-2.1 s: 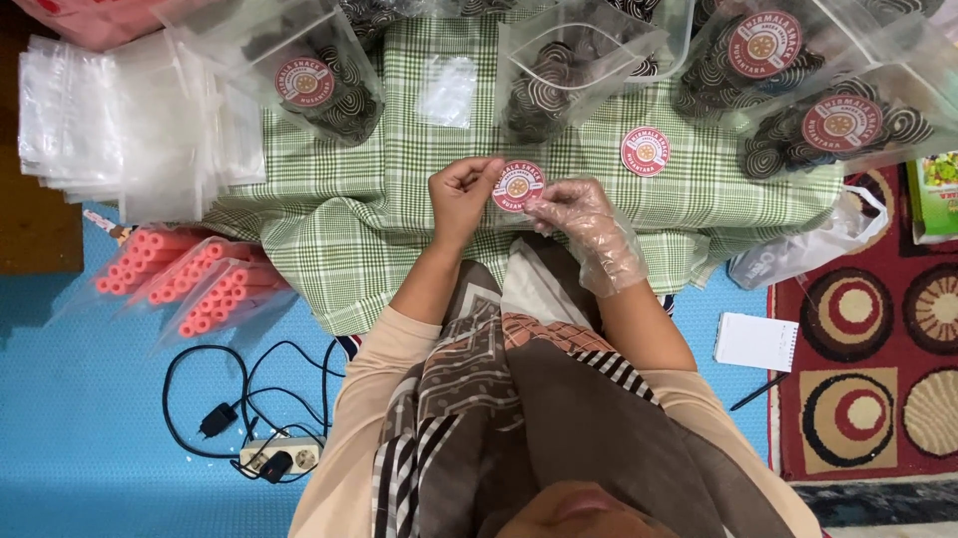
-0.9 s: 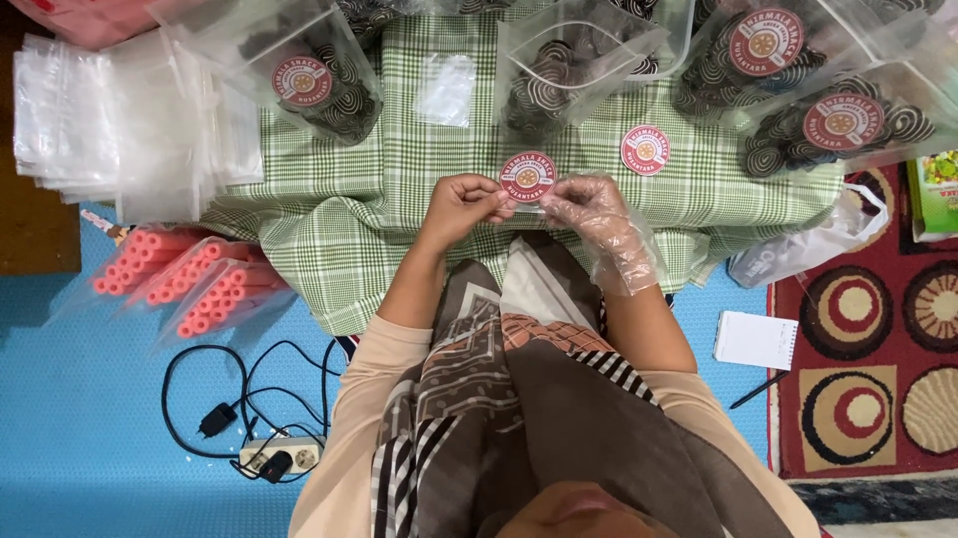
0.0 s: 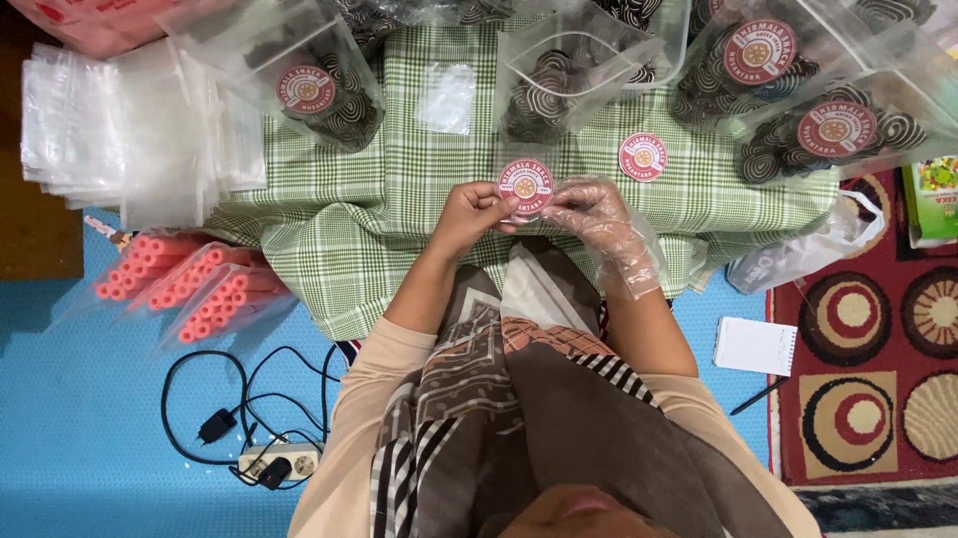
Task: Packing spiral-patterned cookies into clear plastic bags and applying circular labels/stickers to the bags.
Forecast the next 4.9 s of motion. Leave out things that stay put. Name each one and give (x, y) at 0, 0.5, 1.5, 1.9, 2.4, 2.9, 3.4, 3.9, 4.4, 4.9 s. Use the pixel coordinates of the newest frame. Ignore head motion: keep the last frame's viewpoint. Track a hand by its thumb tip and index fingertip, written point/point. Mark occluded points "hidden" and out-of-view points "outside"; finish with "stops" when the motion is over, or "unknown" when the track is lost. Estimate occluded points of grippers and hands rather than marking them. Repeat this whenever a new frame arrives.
round red label in clear sleeve: (524, 185) (524, 191) (518, 206) (517, 208) (514, 209) (514, 212) (510, 214) (511, 217) (524, 188) (524, 177)
left hand: (519, 200)/(519, 198) (518, 205)/(518, 200) (518, 199)/(513, 198) (520, 202)/(510, 203) (520, 207)/(514, 203) (520, 207)/(514, 201) (517, 208)/(512, 202) (519, 212)/(513, 206) (503, 190)/(502, 177) (509, 200)/(505, 199)
right hand: (535, 217)/(544, 212) (555, 189)/(568, 159) (545, 194)/(552, 178) (541, 196)/(543, 192) (538, 206)/(540, 195) (541, 212)/(543, 200) (532, 220)/(534, 201) (530, 217)/(548, 175) (532, 196)/(549, 180) (544, 186)/(554, 174)

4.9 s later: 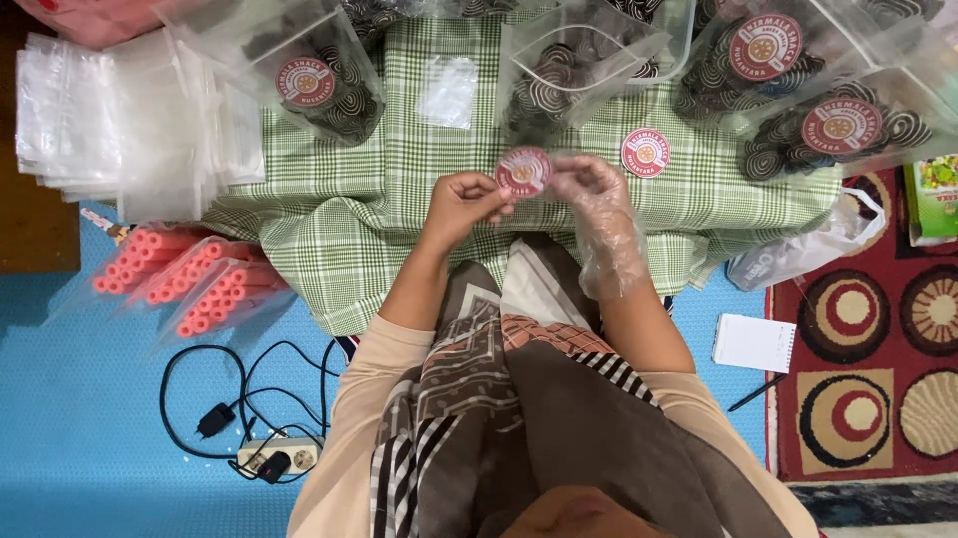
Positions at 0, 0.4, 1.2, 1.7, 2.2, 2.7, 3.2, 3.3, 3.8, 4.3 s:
round red label in clear sleeve: (524, 172) (521, 173) (522, 168) (532, 187) (530, 205) (540, 218) (576, 182) (615, 154) (645, 139) (678, 123)
clear zip bag of spiral cookies: (561, 78) (561, 78) (561, 78) (561, 78) (561, 78) (561, 78) (561, 78) (561, 78) (565, 64) (527, 135)
left hand: (509, 195)/(505, 194) (507, 186)/(506, 174) (516, 192)/(511, 172) (520, 196)/(517, 185) (514, 190)/(517, 187) (526, 219)/(528, 203) (518, 171)/(507, 146) (522, 147)/(482, 75) (546, 142)/(535, 86) (476, 186)/(498, 139)
right hand: (545, 181)/(554, 169) (519, 206)/(531, 197) (526, 198)/(537, 192) (521, 203)/(536, 192) (528, 194)/(542, 187) (538, 204)/(543, 198) (580, 181)/(592, 174) (627, 155)/(638, 152) (647, 148)/(661, 145) (684, 133)/(707, 128)

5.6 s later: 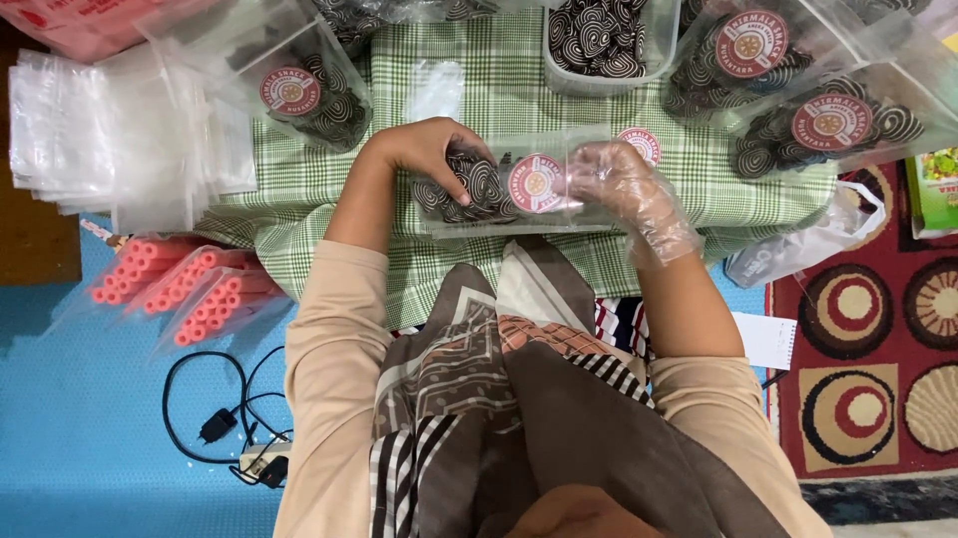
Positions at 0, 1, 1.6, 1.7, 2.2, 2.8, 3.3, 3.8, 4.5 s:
round red label in clear sleeve: (537, 184) (511, 199) (508, 196) (508, 196) (514, 176) (532, 159) (513, 162) (498, 187) (501, 190)
clear zip bag of spiral cookies: (506, 185) (511, 192) (511, 191) (511, 190) (518, 168) (532, 148) (510, 147) (494, 179) (496, 182)
left hand: (466, 207)/(494, 164) (464, 209)/(496, 164) (467, 210)/(493, 168) (470, 206)/(493, 167) (482, 183)/(494, 151) (517, 198)/(516, 143) (497, 201)/(500, 140) (465, 200)/(487, 164) (476, 197)/(495, 174)
right hand: (555, 182)/(560, 180) (540, 203)/(534, 201) (538, 205)/(535, 195) (541, 206)/(536, 195) (618, 120)/(621, 105) (565, 101)/(554, 83) (567, 106)/(604, 34) (556, 163)/(551, 162) (555, 177)/(543, 175)

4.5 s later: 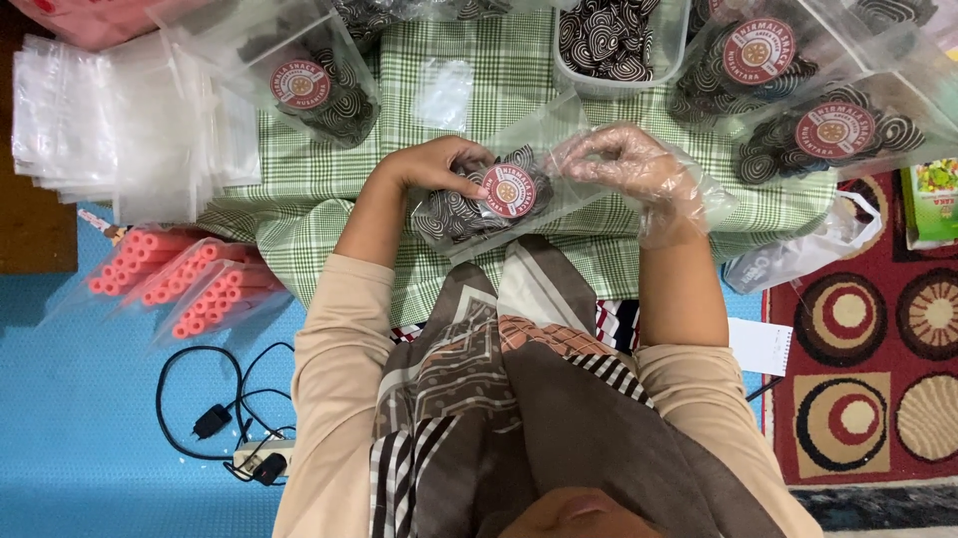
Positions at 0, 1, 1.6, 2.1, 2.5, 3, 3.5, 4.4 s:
round red label in clear sleeve: (507, 190) (502, 184) (518, 159) (508, 174) (505, 181) stops
clear zip bag of spiral cookies: (506, 181) (504, 175) (516, 155) (510, 173) (505, 178) stops
left hand: (483, 196)/(502, 174) (485, 195)/(501, 168) (510, 183)/(504, 138) (516, 122)/(508, 117) (506, 129)/(505, 118) stops
right hand: (564, 177)/(552, 176) (581, 154)/(576, 139) (538, 91)/(537, 84) (528, 126)/(531, 120) (535, 127)/(547, 126) (541, 124)/(553, 132) (541, 124)/(553, 127) (525, 132)/(536, 126)

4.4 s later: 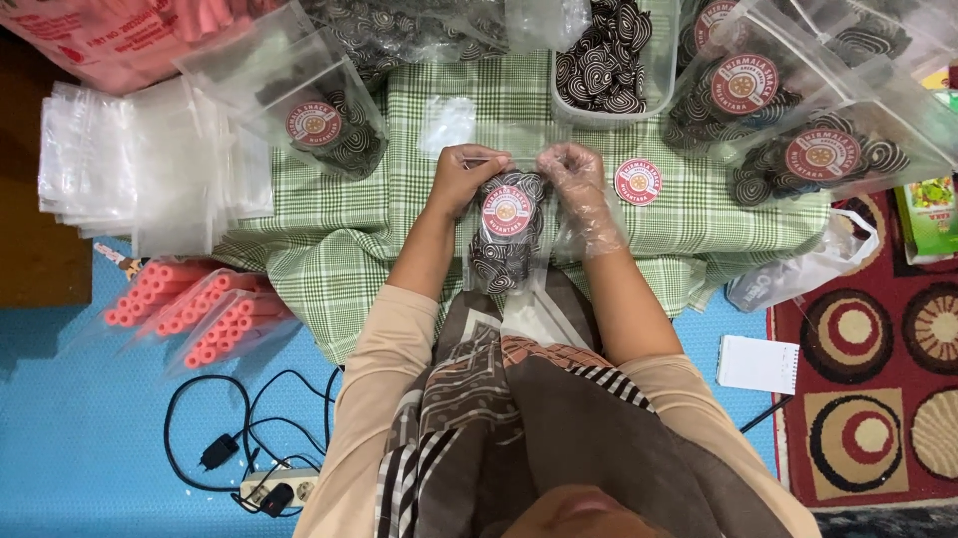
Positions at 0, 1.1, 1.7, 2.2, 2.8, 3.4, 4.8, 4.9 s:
left hand: (509, 162)/(508, 153) (511, 165)/(510, 158) (511, 165)/(509, 160) (506, 161)/(503, 156) (506, 162)/(503, 158) (484, 139)/(484, 142) (500, 149)/(499, 145) (503, 152)/(502, 148)

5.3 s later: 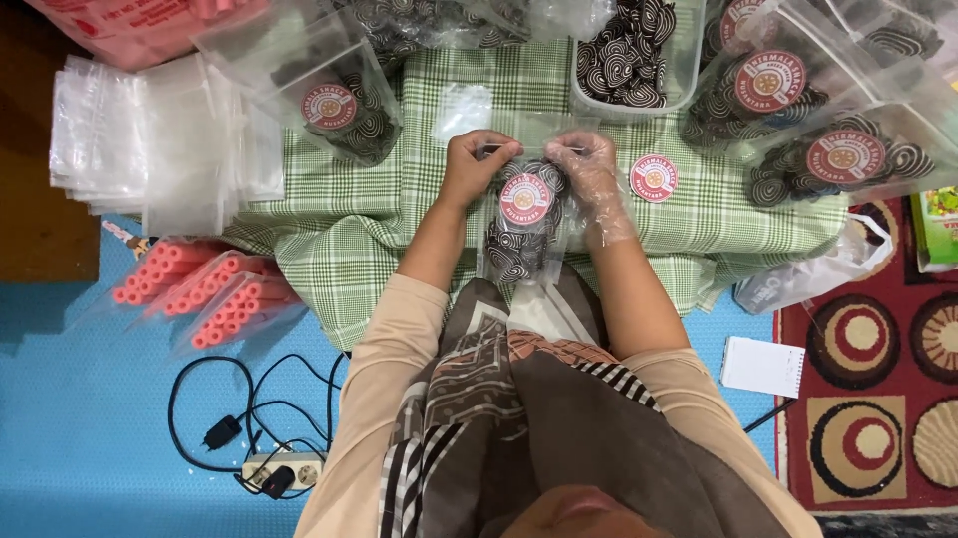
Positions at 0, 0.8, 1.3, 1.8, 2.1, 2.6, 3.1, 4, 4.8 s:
right hand: (535, 148)/(546, 143) (529, 152)/(542, 144) (521, 164)/(536, 151) (527, 163)/(542, 149) (518, 164)/(534, 149) (519, 160)/(537, 147) (521, 163)/(535, 148) (522, 158)/(536, 146) (548, 133)/(556, 137)

